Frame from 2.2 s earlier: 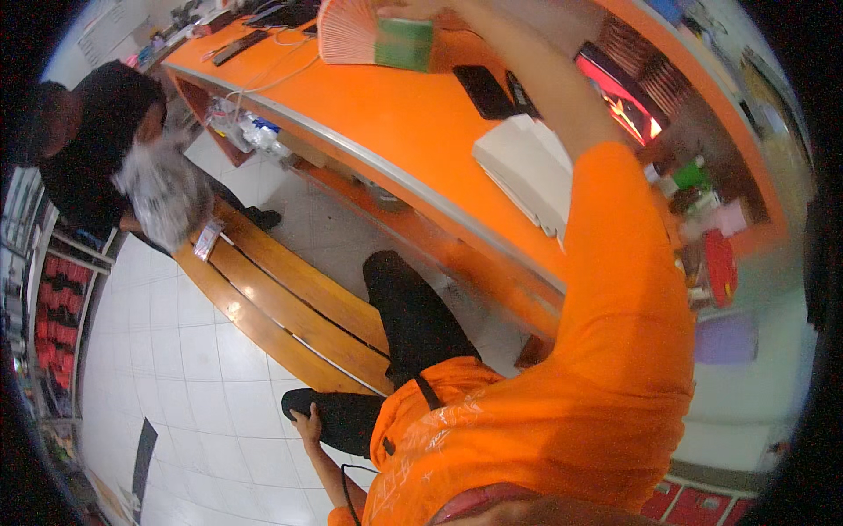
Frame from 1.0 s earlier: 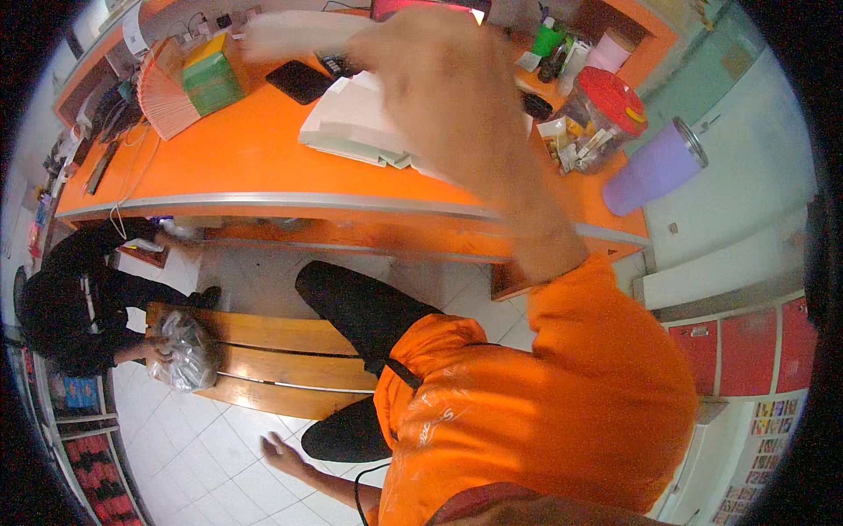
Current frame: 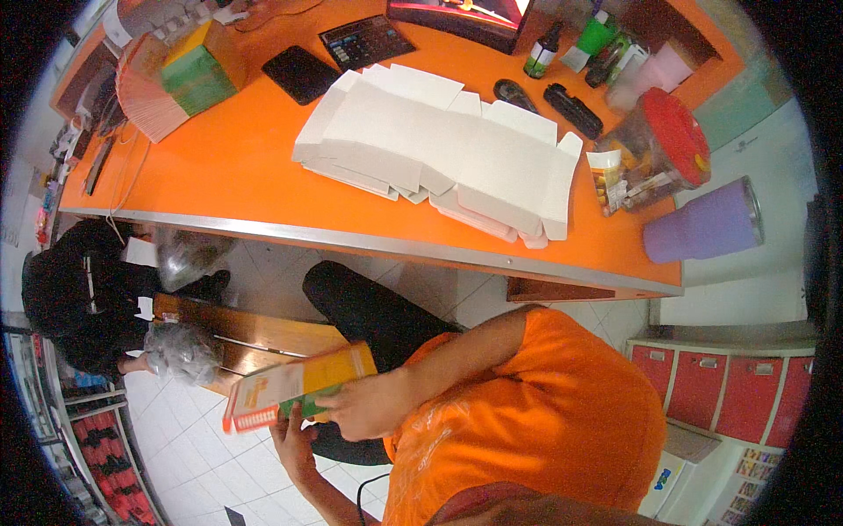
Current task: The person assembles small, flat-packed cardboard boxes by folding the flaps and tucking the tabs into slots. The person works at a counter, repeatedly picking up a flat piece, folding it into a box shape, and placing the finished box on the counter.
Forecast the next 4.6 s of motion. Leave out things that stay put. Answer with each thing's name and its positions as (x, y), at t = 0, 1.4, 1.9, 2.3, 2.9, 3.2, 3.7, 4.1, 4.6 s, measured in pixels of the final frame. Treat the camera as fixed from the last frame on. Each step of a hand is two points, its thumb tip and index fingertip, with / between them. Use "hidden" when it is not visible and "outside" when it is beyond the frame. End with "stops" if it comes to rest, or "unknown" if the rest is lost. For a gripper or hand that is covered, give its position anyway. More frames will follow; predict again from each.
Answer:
printed cardboard food box: (298, 385) (281, 426) (295, 436) (283, 435) (268, 417) (261, 434) (276, 408) (299, 446) (272, 431)
left hand: (290, 404)/(288, 400) (312, 404)/(304, 403) (319, 406)/(313, 412) (315, 407)/(310, 412) (312, 409)/(309, 400) (311, 404)/(309, 395) (343, 394)/(315, 387) (326, 404)/(310, 397) (316, 410)/(328, 413)
right hand: (357, 428)/(351, 419) (332, 386)/(336, 384) (321, 402)/(321, 392) (323, 403)/(325, 394) (321, 415)/(323, 389) (325, 424)/(309, 381) (320, 379)/(323, 371) (326, 388)/(317, 380) (324, 415)/(313, 408)

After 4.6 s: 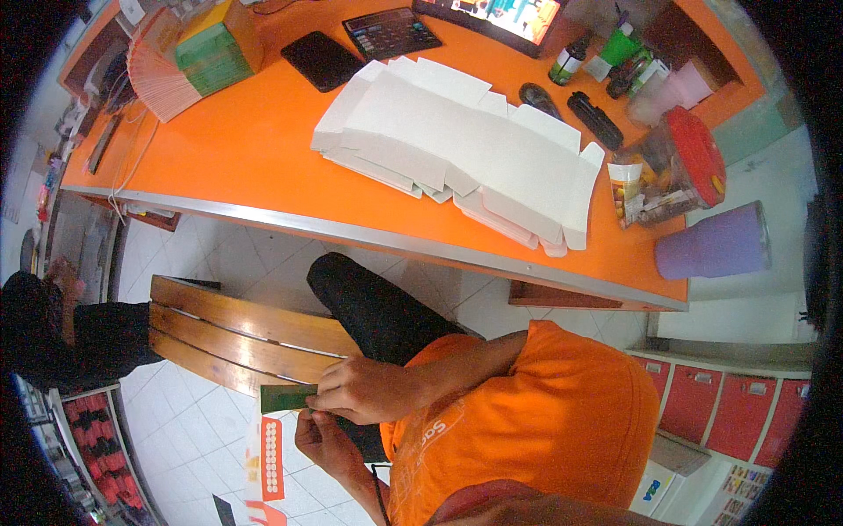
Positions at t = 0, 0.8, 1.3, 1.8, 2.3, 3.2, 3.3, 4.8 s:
printed cardboard food box: (273, 427) (273, 413) (283, 380) (283, 381) (264, 401) (276, 412) (277, 412) (279, 387)
left hand: (318, 407)/(329, 411) (323, 404)/(303, 389) (277, 406)/(270, 393) (292, 410)/(283, 392) (287, 417)/(272, 413) (306, 428)/(291, 419) (306, 428)/(291, 419) (307, 418)/(287, 409)
right hand: (328, 414)/(316, 406) (318, 419)/(333, 381) (332, 407)/(307, 389) (332, 392)/(302, 384) (319, 407)/(298, 397) (323, 433)/(313, 426) (323, 433)/(313, 425) (323, 423)/(322, 414)

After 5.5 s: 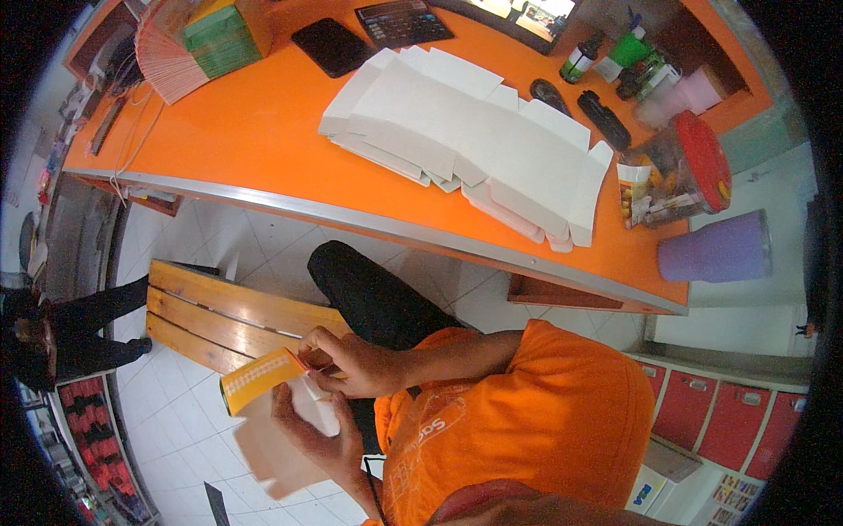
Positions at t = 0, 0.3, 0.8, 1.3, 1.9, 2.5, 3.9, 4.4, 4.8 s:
printed cardboard food box: (274, 408) (279, 401) (278, 395) (276, 377) (277, 374) (292, 362) (350, 376) stops
left hand: (323, 395)/(286, 386) (327, 388)/(292, 381) (305, 387)/(300, 383) (304, 379)/(304, 378) (303, 382)/(286, 375) (388, 380)/(328, 348) (403, 388)/(411, 391) (398, 388)/(397, 380) (400, 391)/(401, 381)
right hand: (313, 379)/(305, 354) (320, 378)/(307, 361) (323, 388)/(293, 370) (314, 383)/(305, 376) (308, 385)/(318, 364) (351, 362)/(319, 325) (405, 381)/(402, 377) stops

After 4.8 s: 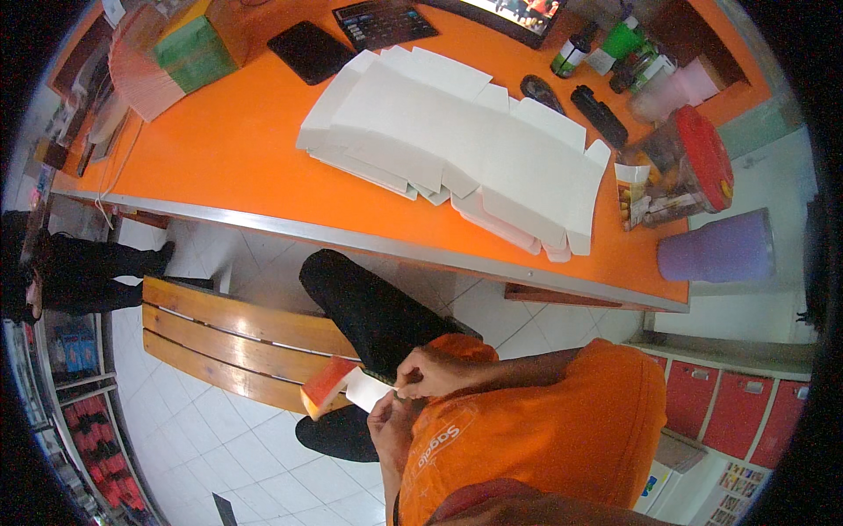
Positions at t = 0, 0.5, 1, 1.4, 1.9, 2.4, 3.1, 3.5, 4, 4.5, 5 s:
printed cardboard food box: (345, 387) (343, 381) (346, 382) (318, 364) (297, 380) (299, 378) (283, 338) (299, 371) (301, 382) (300, 392) (299, 394)
left hand: (400, 400)/(401, 390) (395, 398)/(395, 392) (399, 398)/(392, 392) (358, 393)/(342, 377) (303, 394)/(281, 381) (277, 401)/(276, 382) (314, 368)/(304, 357) (295, 380)/(293, 372) (280, 384)/(280, 382) (295, 384)/(296, 380) (300, 388)/(295, 379)
right hand: (403, 395)/(402, 392) (400, 394)/(410, 390) (396, 411)/(413, 391) (340, 382)/(356, 369) (346, 380)/(327, 372) (346, 385)/(322, 381) (334, 361)/(306, 349) (326, 367)/(304, 358) (310, 370)/(300, 361) (306, 381)/(300, 373) (315, 396)/(309, 388)

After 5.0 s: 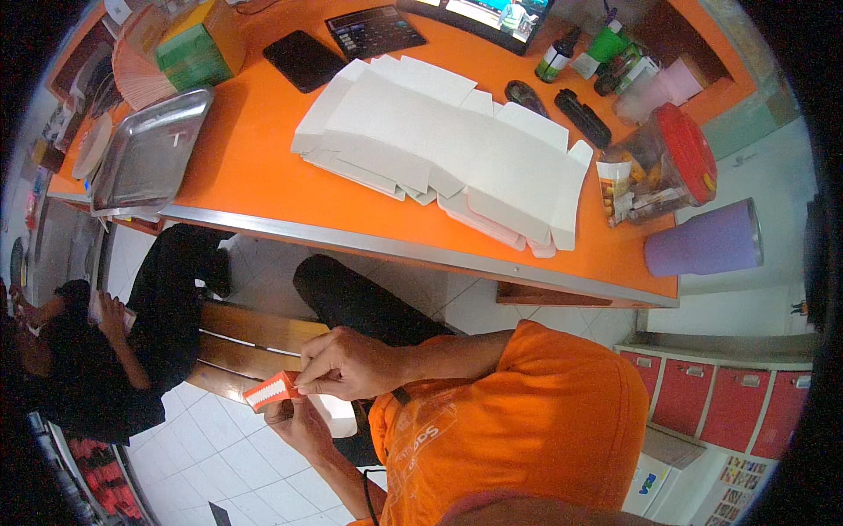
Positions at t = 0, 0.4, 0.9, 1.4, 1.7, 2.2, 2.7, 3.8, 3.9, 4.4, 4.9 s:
printed cardboard food box: (292, 393) (287, 394) (287, 392) (295, 399) (277, 381) (277, 374) (281, 366) (333, 415) (341, 407) (353, 402) (354, 410)
left hand: (293, 388)/(289, 379) (289, 388)/(289, 383) (289, 396)/(276, 380) (296, 398)/(282, 388) (280, 412)/(290, 382) (339, 384)/(283, 371) (277, 380)/(257, 373) (291, 416)/(262, 391) (293, 412)/(262, 390) (283, 420)/(271, 393) (288, 411)/(276, 398)
right hand: (308, 394)/(303, 386) (309, 397)/(306, 390) (307, 402)/(306, 390) (311, 408)/(312, 379) (299, 397)/(292, 365) (299, 381)/(283, 349) (297, 353)/(289, 329) (370, 392)/(335, 372) (350, 371)/(319, 346) (321, 375)/(291, 354) (308, 362)/(284, 367)

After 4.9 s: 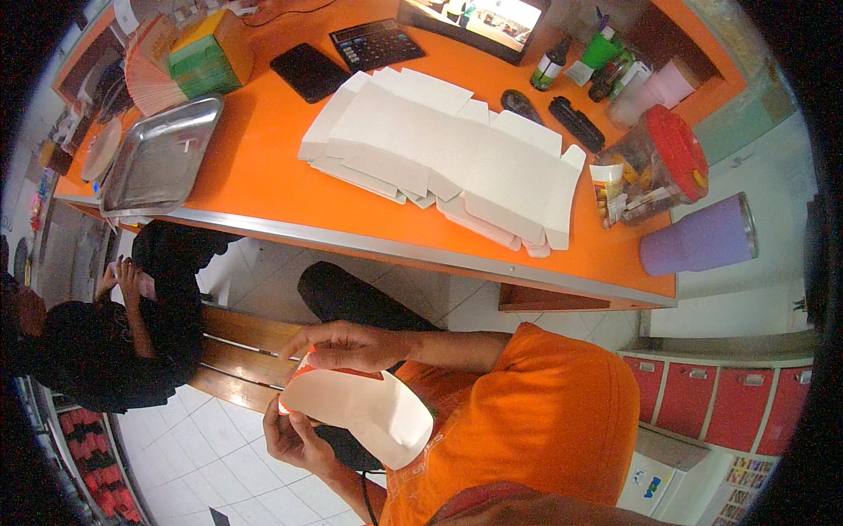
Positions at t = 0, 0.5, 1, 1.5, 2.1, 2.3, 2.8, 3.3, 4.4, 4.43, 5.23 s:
printed cardboard food box: (356, 408) (358, 406) (358, 411) (345, 403) (347, 405) (349, 411) (365, 411) (359, 414) (187, 47) (197, 35) (203, 37)
left hand: (291, 408)/(279, 397) (284, 405)/(286, 401) (279, 405)/(288, 402) (298, 410)/(299, 402) (316, 414)/(317, 410) (314, 419)/(304, 420) (356, 420)/(327, 404) (322, 413)/(313, 397) (223, 406)/(177, 394) (231, 407)/(189, 396) (302, 468)/(297, 470)
right hand: (311, 358)/(288, 364) (305, 374)/(301, 372) (295, 374)/(309, 375) (314, 369)/(310, 364) (345, 373)/(340, 369) (353, 380)/(342, 374) (364, 396)/(345, 377) (351, 397)/(335, 368) (159, 26)/outside (169, 17)/outside (183, 48)/(182, 34)

